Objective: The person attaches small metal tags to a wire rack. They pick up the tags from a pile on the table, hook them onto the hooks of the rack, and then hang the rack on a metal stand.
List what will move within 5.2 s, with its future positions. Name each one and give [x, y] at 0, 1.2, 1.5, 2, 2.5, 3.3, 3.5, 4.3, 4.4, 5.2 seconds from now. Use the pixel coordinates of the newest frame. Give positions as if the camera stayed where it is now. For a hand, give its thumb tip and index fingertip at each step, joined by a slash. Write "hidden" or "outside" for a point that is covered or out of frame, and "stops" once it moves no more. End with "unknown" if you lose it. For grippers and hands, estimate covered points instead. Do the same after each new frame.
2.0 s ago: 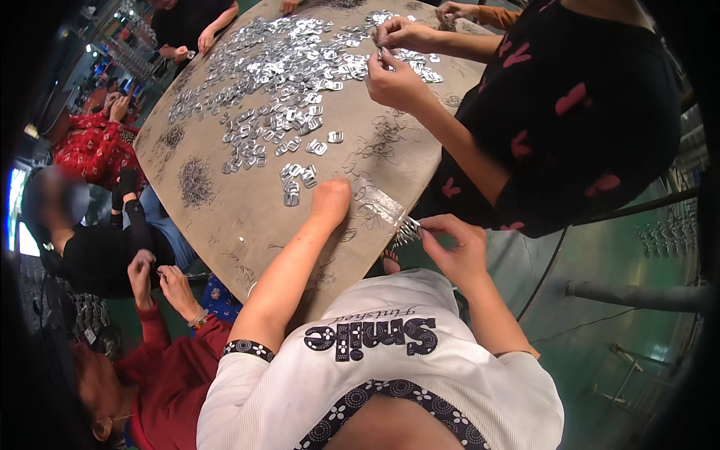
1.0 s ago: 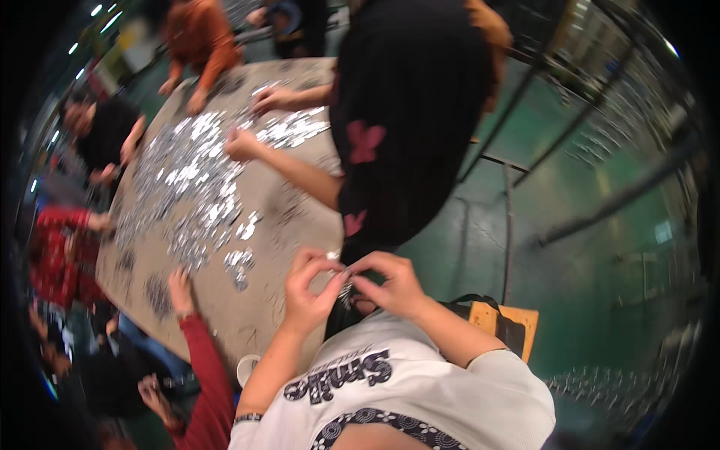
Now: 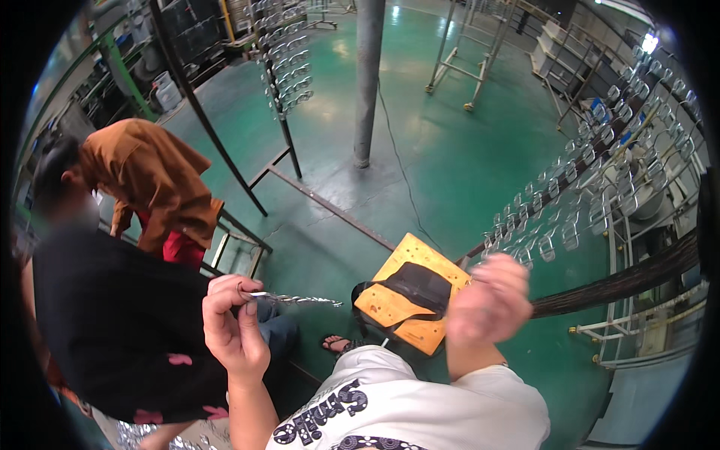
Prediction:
long chain of metal tags: [290, 299] [512, 98] [542, 114] [564, 125] [565, 140] [561, 173] stops
left hand: [250, 299]/[244, 299] [553, 8]/[553, 5] [586, 25]/[584, 20] [620, 33]/[620, 33] [614, 38]/[614, 30] [464, 165]/[465, 163] [432, 190]/[432, 188] [308, 361]/[308, 360] [285, 389]/[286, 387] [235, 445]/[234, 445]
right hand: [470, 331]/[499, 285] [596, 283]/[612, 291] [598, 287]/[613, 292] [591, 289]/[607, 296] [598, 288]/[612, 294] [607, 294]/[621, 292] [600, 324]/[632, 324] [288, 390]/[274, 385] [285, 398]/[274, 397] [274, 404]/[269, 403]

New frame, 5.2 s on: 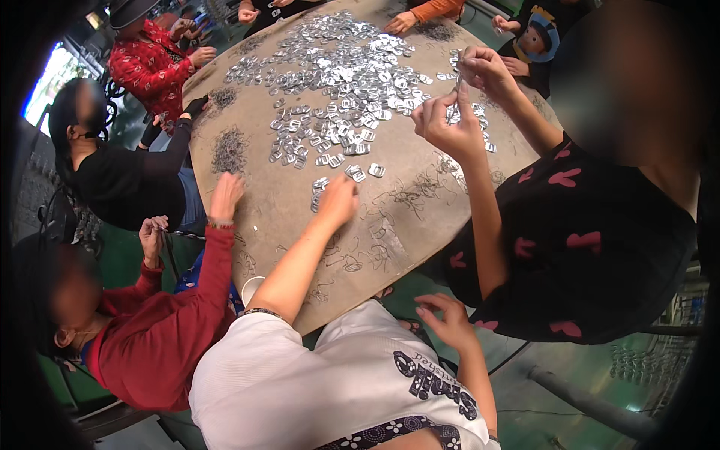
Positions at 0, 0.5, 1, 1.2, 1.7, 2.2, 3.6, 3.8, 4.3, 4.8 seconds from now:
silver metal tag: [352, 191] [342, 215] [446, 318] [477, 339] [496, 404] [479, 439] outside outside stops
left hand: [353, 199]/[353, 197] [338, 212]/[337, 210] [434, 318]/[439, 314] [467, 338]/[471, 334] [499, 400]/[503, 397] [486, 434]/[486, 432] outside outside stops
right hand: [419, 312]/[419, 301] [413, 310]/[415, 298] [442, 321]/[444, 314] [477, 340]/[478, 333] [492, 402]/[497, 401] [476, 436]/[473, 441] outside outside outside outside

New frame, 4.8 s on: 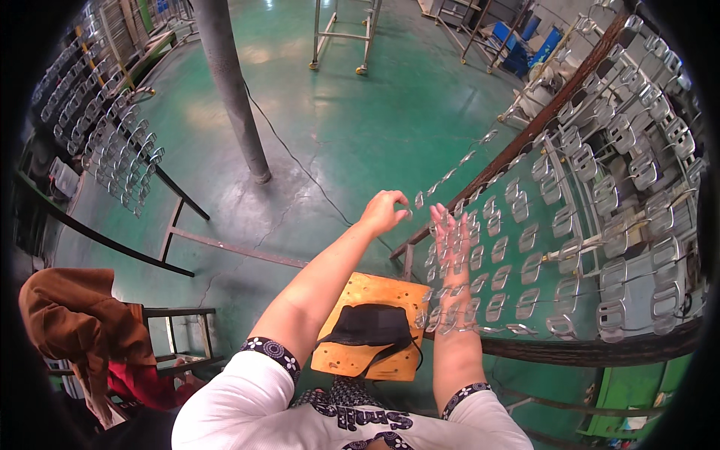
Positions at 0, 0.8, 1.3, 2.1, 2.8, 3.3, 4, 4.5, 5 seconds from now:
left hand: [403, 214]/[401, 206] [315, 350]/[315, 343] [302, 403]/[299, 397] outside outside outside outside outside outside
right hand: [465, 215]/[439, 207] [458, 251]/[457, 250] [400, 279]/[406, 270] outside outside outside outside outside outside

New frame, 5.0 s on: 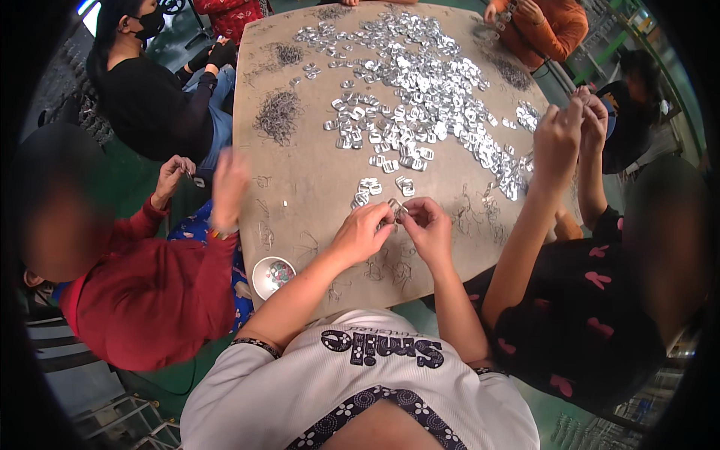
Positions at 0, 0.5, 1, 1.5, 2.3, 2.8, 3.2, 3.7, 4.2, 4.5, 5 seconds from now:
short chain of metal tags: [393, 216] [412, 205] [402, 206] [376, 213] [376, 209] [382, 221] [386, 215] [414, 210] [437, 213] [439, 215] [434, 211]
silver metal tag: [405, 187] [405, 187] [405, 187] [405, 187] [405, 187] [405, 187] [405, 187] [405, 187] [402, 188] [381, 223] [380, 222]
left hand: [390, 228]/[387, 219] [357, 238]/[355, 237] [359, 229]/[359, 228] [368, 207]/[366, 204] [354, 227]/[353, 221] [364, 232]/[364, 225] [369, 228]/[367, 221] [376, 195]/[379, 184] [399, 205]/[411, 192] [371, 228]/[377, 224] [362, 255]/[359, 254]
right hand: [402, 215]/[405, 208] [417, 211]/[420, 203] [408, 210]/[411, 202] [378, 215]/[382, 198] [376, 213]/[373, 206] [383, 229]/[377, 197] [387, 222]/[390, 190] [419, 214]/[427, 190] [439, 219]/[448, 201] [441, 220]/[449, 202] [436, 216]/[445, 200]

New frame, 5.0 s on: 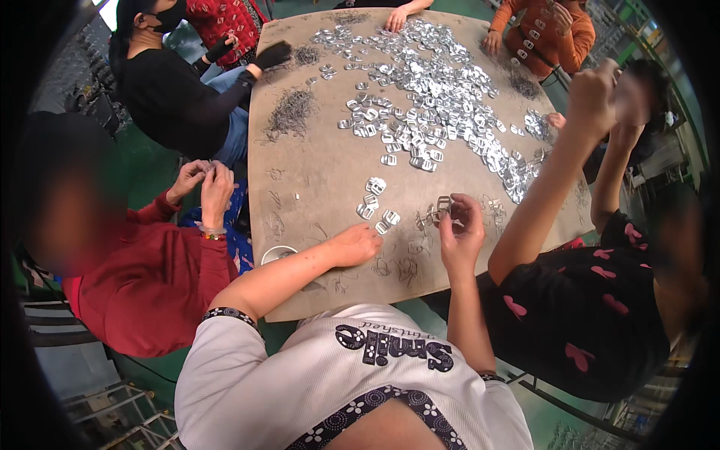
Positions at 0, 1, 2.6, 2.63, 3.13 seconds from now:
short chain of metal tags: [441, 208] [395, 219] [376, 223] [376, 222] [392, 214]
silver metal tag: [388, 220] hidden [388, 215] [388, 216] [395, 198]
left hand: [369, 252]/[366, 251] [387, 217]/[384, 212] [370, 215]/[369, 213] [371, 215]/[369, 213] [384, 220]/[384, 213]
right hand: [443, 214]/[451, 198] [399, 224]/[406, 203] [385, 228]/[384, 218] [386, 226]/[385, 217] [402, 200]/[400, 196]

